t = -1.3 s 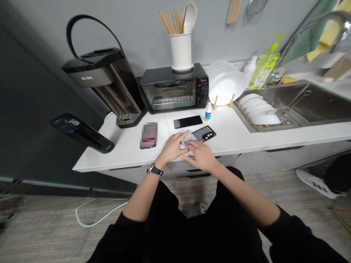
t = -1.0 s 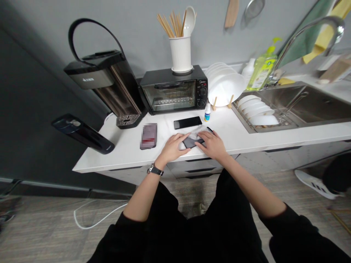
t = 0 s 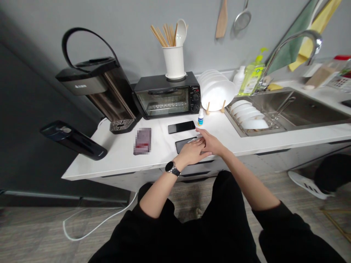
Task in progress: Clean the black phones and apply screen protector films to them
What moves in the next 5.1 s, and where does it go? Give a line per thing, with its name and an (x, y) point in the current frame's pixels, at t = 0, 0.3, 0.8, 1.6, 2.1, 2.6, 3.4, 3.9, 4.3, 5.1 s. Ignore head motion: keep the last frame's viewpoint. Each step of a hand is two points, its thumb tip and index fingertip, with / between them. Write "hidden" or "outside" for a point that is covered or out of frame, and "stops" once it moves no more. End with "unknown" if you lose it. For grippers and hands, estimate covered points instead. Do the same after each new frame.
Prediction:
white cleaning wipe: (198, 142) (193, 140) (179, 146) (197, 142) (181, 145) (182, 151) (196, 144) (181, 147) (185, 151) (183, 148)
left hand: (212, 154)/(208, 141) (201, 151)/(198, 141) (187, 160)/(184, 147) (205, 148)/(204, 145) (188, 152)/(188, 147) (185, 160)/(187, 155) (205, 148)/(203, 143) (187, 154)/(185, 149) (191, 161)/(190, 152) (185, 162)/(188, 153)
right hand: (198, 148)/(195, 128) (195, 150)/(195, 127) (193, 153)/(194, 128) (195, 151)/(196, 127) (194, 154)/(196, 127) (194, 154)/(195, 129) (196, 151)/(195, 129) (193, 155)/(195, 130) stops

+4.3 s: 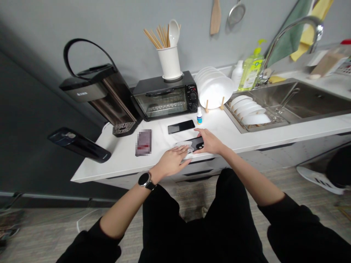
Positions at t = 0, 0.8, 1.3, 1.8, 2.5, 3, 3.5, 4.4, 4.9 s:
white cleaning wipe: (184, 150) (183, 147) (198, 142) (189, 144) (191, 142) (198, 143) (181, 147) (195, 143) (184, 151)
left hand: (191, 160)/(190, 150) (185, 161)/(188, 152) (207, 157)/(206, 149) (191, 162)/(193, 146) (194, 158)/(196, 147) (206, 157)/(205, 147) (184, 162)/(187, 149) (199, 153)/(200, 145) (184, 159)/(187, 155)

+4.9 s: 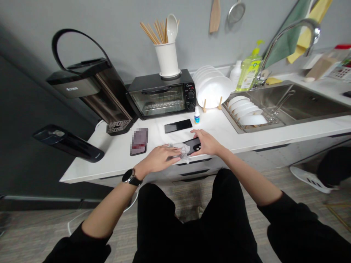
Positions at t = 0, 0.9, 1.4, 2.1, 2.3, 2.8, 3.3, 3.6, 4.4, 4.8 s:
white cleaning wipe: (180, 151) (194, 143) (176, 148) (188, 150) (195, 141) (192, 143) (178, 147) (194, 143) (192, 143) (183, 145)
left hand: (181, 160)/(184, 155) (199, 150)/(198, 143) (182, 156)/(181, 150) (192, 158)/(194, 160) (203, 155)/(203, 152) (198, 150)/(195, 145) (189, 156)/(182, 147) (204, 151)/(197, 143) (199, 151)/(195, 143) (199, 151)/(188, 146)
right hand: (191, 157)/(190, 133) (191, 153)/(190, 132) (190, 156)/(191, 132) (191, 154)/(190, 133) (193, 149)/(190, 133) (191, 153)/(191, 132) (189, 155)/(191, 132) (190, 151)/(192, 132) stops

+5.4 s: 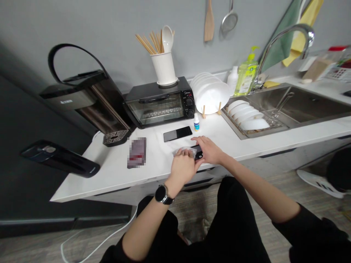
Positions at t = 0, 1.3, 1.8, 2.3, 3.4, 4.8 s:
white cleaning wipe: (186, 152) (195, 151) (181, 157) (179, 160) (197, 151) (187, 158)
left hand: (204, 161)/(193, 155) (205, 158)/(202, 156) (193, 166)/(187, 156) (189, 167)/(185, 158) (206, 160)/(207, 156) (197, 170)/(194, 156)

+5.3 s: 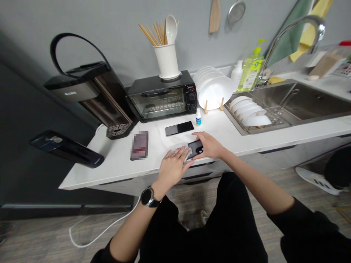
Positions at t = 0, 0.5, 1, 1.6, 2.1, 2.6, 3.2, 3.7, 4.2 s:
white cleaning wipe: (183, 151) (197, 146) (195, 147) (169, 145) (174, 148) (175, 152) (176, 157) (177, 151) (171, 157)
left hand: (195, 162)/(192, 149) (206, 155)/(203, 147) (202, 155)/(199, 145) (164, 138)/(167, 142) (173, 146)/(176, 141) (172, 148)/(178, 143) (174, 146)/(176, 150) (176, 149)/(177, 145) (179, 152)/(178, 152)
right hand: (193, 160)/(191, 135) (196, 152)/(192, 135) (194, 153)/(193, 135) stops

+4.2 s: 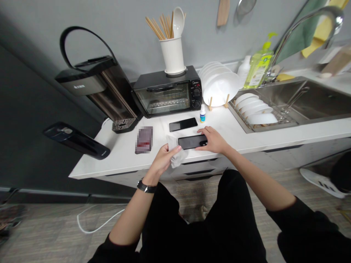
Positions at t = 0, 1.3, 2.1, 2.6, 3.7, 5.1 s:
white cleaning wipe: (175, 151) (201, 145) (200, 145) (186, 147) (199, 147) (186, 148)
left hand: (182, 147)/(181, 147) (211, 156)/(208, 144) (210, 157)/(205, 147) (192, 159)/(191, 152) (208, 158)/(205, 154) (184, 153)/(183, 147)

